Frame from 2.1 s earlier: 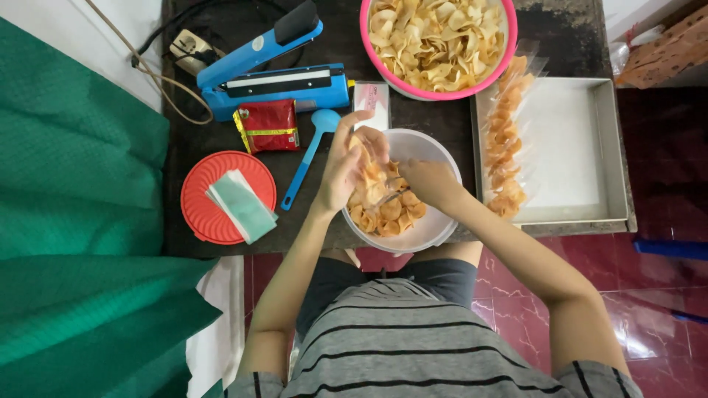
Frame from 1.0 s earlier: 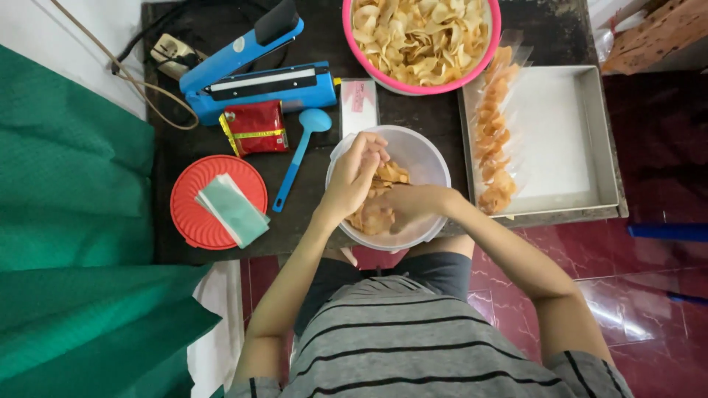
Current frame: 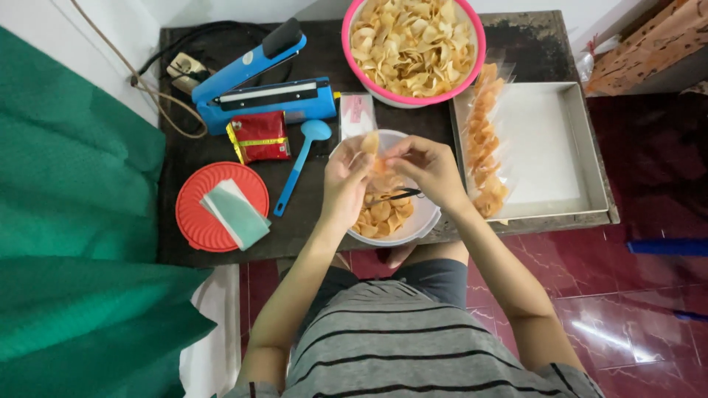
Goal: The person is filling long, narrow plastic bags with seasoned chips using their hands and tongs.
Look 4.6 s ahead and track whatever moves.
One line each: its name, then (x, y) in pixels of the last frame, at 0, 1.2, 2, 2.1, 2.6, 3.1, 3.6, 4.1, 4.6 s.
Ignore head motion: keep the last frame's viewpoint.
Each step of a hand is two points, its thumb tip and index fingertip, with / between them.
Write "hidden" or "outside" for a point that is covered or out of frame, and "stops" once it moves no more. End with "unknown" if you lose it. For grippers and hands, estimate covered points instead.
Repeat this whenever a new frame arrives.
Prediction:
small clear bag of seasoned chips: (378, 168) (379, 170) (394, 182) (398, 189) (468, 171) (590, 198) (552, 191) (539, 197) (507, 200)
left hand: (378, 153)/(370, 138) (375, 148)/(366, 148) (408, 173)/(385, 145) (411, 172)/(396, 153) (470, 158)/(456, 161) (584, 188)/(577, 184) (539, 193)/(548, 186) (511, 192)/(509, 173) (490, 193)/(489, 169)
right hand: (383, 163)/(385, 155) (389, 148)/(390, 152) (398, 164)/(410, 151) (399, 162)/(416, 149) (475, 150)/(482, 147) (594, 179)/(600, 180) (556, 182)/(560, 180) (548, 188)/(548, 188) (512, 197)/(522, 189)

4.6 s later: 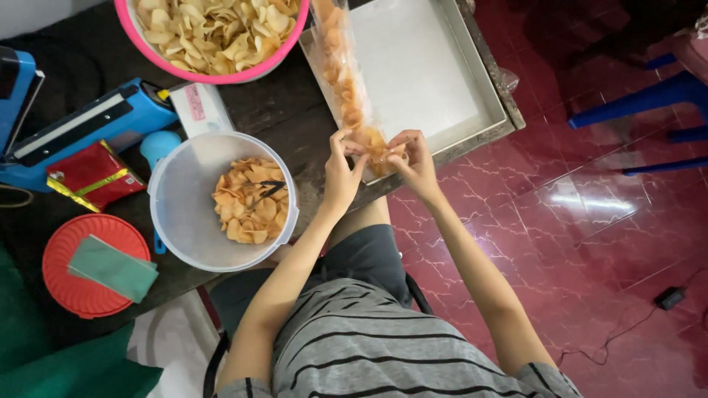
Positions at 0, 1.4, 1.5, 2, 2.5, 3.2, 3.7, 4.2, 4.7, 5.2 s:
small clear bag of seasoned chips: (379, 161) (372, 161) (373, 164) (376, 162) (393, 165) stops
row of filled chip bags: (344, 80) (344, 80) (344, 80) (344, 80) (344, 80) (348, 81) (349, 82) (353, 86) (369, 83) (368, 84)
left hand: (367, 156)/(351, 132) (353, 149)/(351, 156) (354, 151)/(350, 157) (342, 161)/(335, 155) (324, 152)/(320, 124) (311, 81)/(307, 56) (310, 70)/(324, 43) (322, 74)/(305, 45) (326, 60)/(319, 37) (320, 39)/(315, 14)
right hand: (385, 156)/(396, 141) (380, 166)/(384, 158) (376, 169)/(381, 159) (377, 161)/(387, 142) (414, 96)/(398, 83) (369, 35)/(363, 14) (370, 41)/(347, 31) outside outside (364, 19)/(350, 14)

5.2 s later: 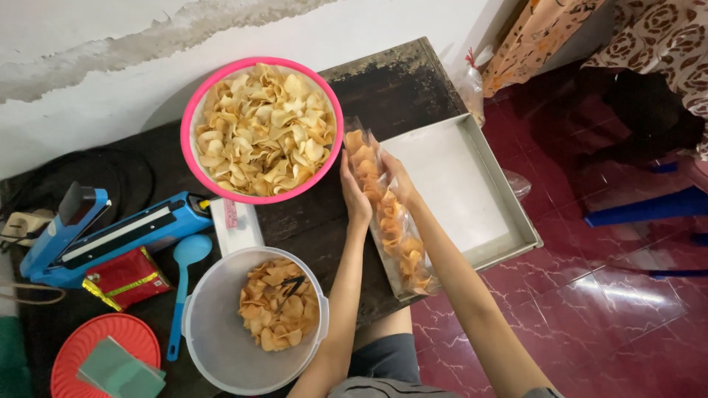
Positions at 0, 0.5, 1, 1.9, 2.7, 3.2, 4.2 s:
row of filled chip bags: (386, 206) (385, 214) (382, 219) (380, 217) (371, 215) stops
left hand: (345, 171)/(343, 149) (341, 230)/(333, 201) (380, 268)/(375, 238) (353, 227)/(359, 199) (272, 322)/(251, 289) outside (112, 379)/(101, 381)
right hand: (385, 152)/(373, 143) (454, 181)/(430, 157) (435, 241)/(414, 216) (416, 213)/(393, 191) outside/(197, 367) outside (120, 372)/(112, 347)

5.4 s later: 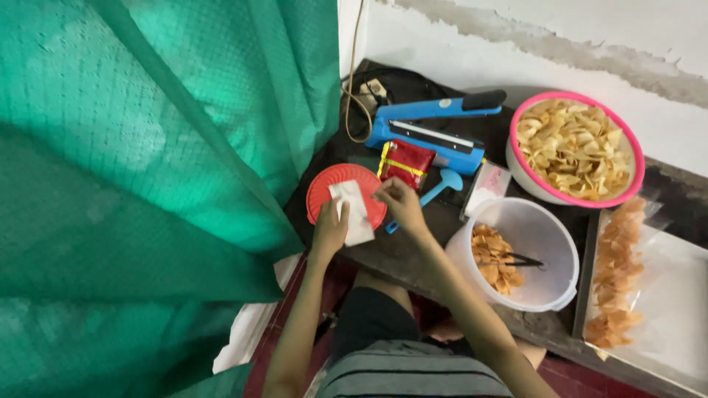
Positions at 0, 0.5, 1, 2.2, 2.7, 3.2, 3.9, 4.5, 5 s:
single clear plastic bag: (373, 203) (465, 207) (553, 245) (536, 254) (540, 250) (531, 252) (538, 234) stops
left hand: (347, 201)/(342, 197) (461, 198)/(460, 183) (560, 250)/(555, 229) (543, 266)/(560, 238) (533, 269)/(550, 231) (528, 261)/(541, 226) (542, 252)/(546, 233) (547, 249)/(543, 232) (546, 244)/(536, 231)
right hand: (374, 193)/(375, 190) (466, 214)/(475, 194) (563, 239)/(574, 228) (574, 282)/(546, 268) (577, 263)/(560, 265) (565, 267)/(544, 263) (546, 248)/(538, 247) (548, 241)/(545, 246) (540, 244)/(537, 249)

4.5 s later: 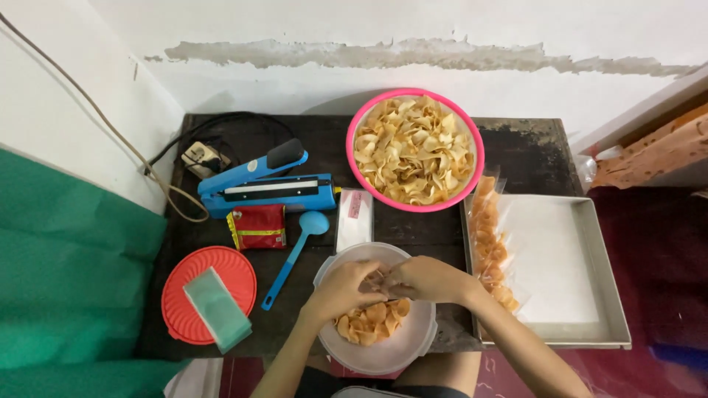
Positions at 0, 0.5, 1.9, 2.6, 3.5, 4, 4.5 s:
single clear plastic bag: (381, 283) (377, 282) (367, 292) (360, 294) (364, 297) (359, 297) (372, 292)
left hand: (389, 302)/(385, 279) (387, 297)/(377, 281) (376, 309)/(379, 279) (376, 310)/(378, 277) (375, 314)/(375, 285) (374, 316)/(372, 286) (380, 312)/(374, 300)
right hand: (388, 294)/(390, 295) (386, 293)/(387, 298) (375, 304)/(374, 304) (373, 304)/(369, 301) (375, 312)/(373, 309) (379, 305)/(375, 307) (379, 307)/(377, 304)

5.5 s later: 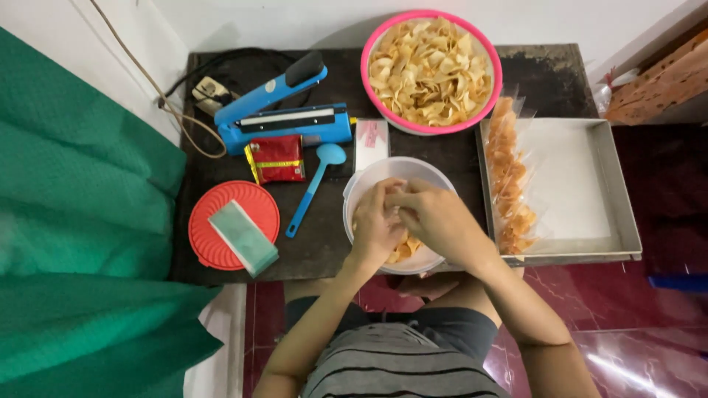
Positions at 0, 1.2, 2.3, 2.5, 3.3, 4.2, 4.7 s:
small black tongs: (412, 211) (412, 211) (407, 211) (406, 207) (404, 198) (400, 208) (396, 218)
single clear plastic bag: (393, 213) (385, 210) (381, 187) stops
left hand: (410, 216)/(402, 183) (403, 202)/(395, 198) (401, 182)/(389, 180) (400, 185)/(390, 181) (398, 182)/(387, 180) (400, 186)/(392, 182) (397, 184)/(387, 180)
right hand: (395, 213)/(399, 214) (435, 186)/(429, 181) (416, 219)/(420, 200) (419, 210)/(423, 208) (426, 209)/(428, 208) (414, 215)/(415, 213) (416, 215)/(418, 212)

